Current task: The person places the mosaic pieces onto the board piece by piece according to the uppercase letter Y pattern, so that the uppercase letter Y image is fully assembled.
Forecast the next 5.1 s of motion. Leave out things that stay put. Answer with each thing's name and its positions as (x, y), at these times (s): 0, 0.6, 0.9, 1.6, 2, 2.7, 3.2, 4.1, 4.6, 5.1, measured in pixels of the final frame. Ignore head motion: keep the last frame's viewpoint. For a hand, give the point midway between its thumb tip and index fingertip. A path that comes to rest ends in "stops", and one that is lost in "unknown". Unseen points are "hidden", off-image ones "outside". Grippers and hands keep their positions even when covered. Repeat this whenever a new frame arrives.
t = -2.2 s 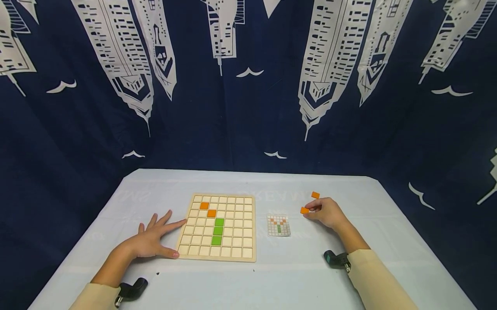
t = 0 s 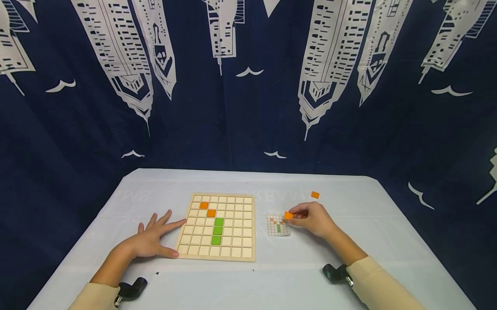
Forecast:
orange square mosaic tile: (289, 215) (278, 219) (271, 220) (258, 220) (250, 218) (239, 215) (233, 214) (230, 213) stops
right hand: (295, 218) (284, 222) (278, 224) (264, 223) (256, 222) (245, 218) (239, 215) (235, 215) (235, 215) (241, 213)

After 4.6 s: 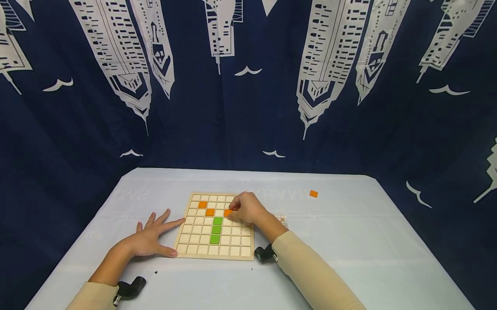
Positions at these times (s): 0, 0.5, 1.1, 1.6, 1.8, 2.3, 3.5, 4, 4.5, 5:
right hand: (233, 214) (240, 212) (251, 206) (265, 200) (274, 198) (295, 194) (318, 193) stops

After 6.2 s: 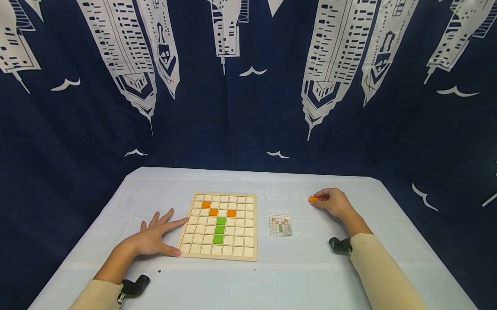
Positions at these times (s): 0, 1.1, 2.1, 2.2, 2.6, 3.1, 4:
orange square mosaic tile: (313, 199) (298, 205) (275, 209) (272, 209) (265, 209) (255, 208) (243, 205)
right hand: (318, 201) (303, 207) (280, 211) (278, 211) (270, 212) (260, 209) (248, 206)

